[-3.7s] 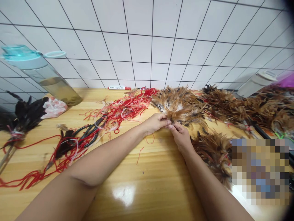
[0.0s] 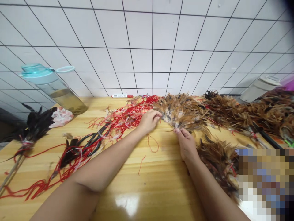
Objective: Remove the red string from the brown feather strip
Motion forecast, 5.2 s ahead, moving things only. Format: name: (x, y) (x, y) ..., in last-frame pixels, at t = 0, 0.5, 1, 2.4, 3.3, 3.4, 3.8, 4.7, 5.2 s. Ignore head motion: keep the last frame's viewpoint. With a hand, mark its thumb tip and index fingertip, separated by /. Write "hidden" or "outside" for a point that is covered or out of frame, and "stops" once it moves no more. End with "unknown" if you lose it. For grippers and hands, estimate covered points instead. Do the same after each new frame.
left hand: (159, 119)/(163, 117) (163, 118)/(165, 119) (166, 124)/(168, 126) (165, 126)/(163, 126) (173, 130)/(171, 128) (173, 131)/(172, 128) (173, 130)/(169, 129) (166, 114)/(163, 116) (165, 126)/(160, 126)

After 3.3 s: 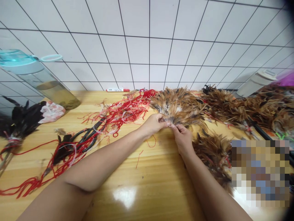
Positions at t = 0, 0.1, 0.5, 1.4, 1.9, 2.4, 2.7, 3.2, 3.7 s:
left hand: (171, 124)/(169, 122) (171, 125)/(170, 123) (171, 124)/(167, 124) (164, 108)/(161, 111) (163, 120)/(158, 121) (167, 123)/(163, 123) (166, 125)/(165, 123) (167, 126)/(165, 124) (168, 128)/(165, 126)
right hand: (171, 124)/(172, 131) (170, 125)/(172, 133) (169, 127)/(171, 133) (173, 123)/(173, 130) (171, 124)/(173, 132) (168, 126)/(171, 133) (168, 127)/(171, 133) (169, 126)/(171, 132) (166, 128)/(170, 134)

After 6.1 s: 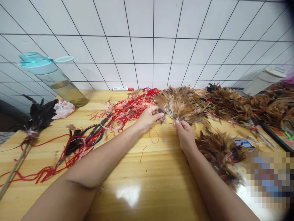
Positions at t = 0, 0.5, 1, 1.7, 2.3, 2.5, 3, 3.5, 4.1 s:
bunch of brown feathers: (181, 113) (174, 116) (182, 113) (179, 113) (177, 114) (175, 114) (174, 115) (179, 114) (174, 115)
left hand: (166, 114)/(164, 113) (168, 122)/(169, 119) (160, 116)/(159, 116) (158, 117)/(161, 120) (162, 123)/(164, 125) (165, 123)/(164, 125) (166, 122)/(165, 123) (162, 119)/(165, 120) (167, 122)/(168, 124)
right hand: (175, 120)/(174, 126) (169, 125)/(171, 129) (176, 120)/(176, 125) (174, 121)/(173, 126) (173, 122)/(174, 129) (171, 123)/(177, 132) (169, 125)/(170, 130) (173, 121)/(174, 126) (169, 124)/(172, 131)

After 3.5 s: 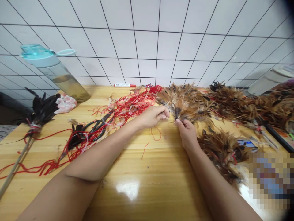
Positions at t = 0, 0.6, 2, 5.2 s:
bunch of brown feathers: (182, 112) (177, 113) (199, 109) (186, 110)
left hand: (165, 117)/(168, 117) (170, 120)/(170, 122) (176, 115)/(176, 115) (155, 116)/(153, 117)
right hand: (176, 119)/(177, 125) (171, 122)/(175, 129) (197, 116)/(190, 120) (182, 118)/(179, 122)

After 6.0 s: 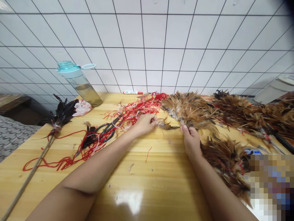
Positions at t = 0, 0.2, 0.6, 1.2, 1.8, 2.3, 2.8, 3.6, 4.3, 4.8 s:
bunch of brown feathers: (187, 117) (186, 118) (185, 118) (185, 118) (177, 120) (178, 122) (183, 120) (176, 121) (173, 124) (175, 124)
left hand: (156, 123)/(156, 124) (155, 121)/(156, 123) (157, 123)/(158, 125) (158, 118)/(156, 119) (173, 130)/(169, 131) (171, 129)/(170, 129) (159, 130)/(163, 129) (172, 128)/(168, 129) (173, 132)/(168, 132) (174, 134)/(171, 135)
right hand: (183, 125)/(181, 129) (182, 125)/(181, 129) (181, 125)/(179, 130) (180, 126)/(178, 130) (174, 130)/(173, 136) (171, 130)/(170, 132) (178, 127)/(175, 131) (174, 129)/(171, 133) (169, 133)/(169, 139) (169, 134)/(170, 141)

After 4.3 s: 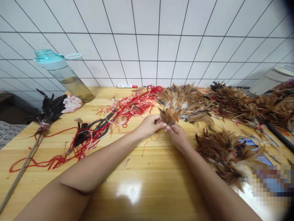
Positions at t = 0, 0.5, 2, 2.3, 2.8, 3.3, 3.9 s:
bunch of brown feathers: (169, 117) (171, 117) (176, 113) (175, 112) (174, 112) (176, 112) (171, 115)
thin pale pink string: hidden hidden hidden hidden (133, 107) (142, 103) (163, 122)
left hand: (169, 125)/(164, 126) (170, 127)/(168, 128) (150, 124)/(153, 123) (152, 129)/(153, 131) (133, 106)/(127, 110) (138, 99)/(137, 104) (159, 117)/(158, 121)
right hand: (166, 126)/(165, 132) (165, 128)/(166, 135) (170, 122)/(170, 129) (170, 121)/(171, 128) (169, 122)/(170, 129) (171, 121)/(170, 128) (167, 125)/(167, 133)

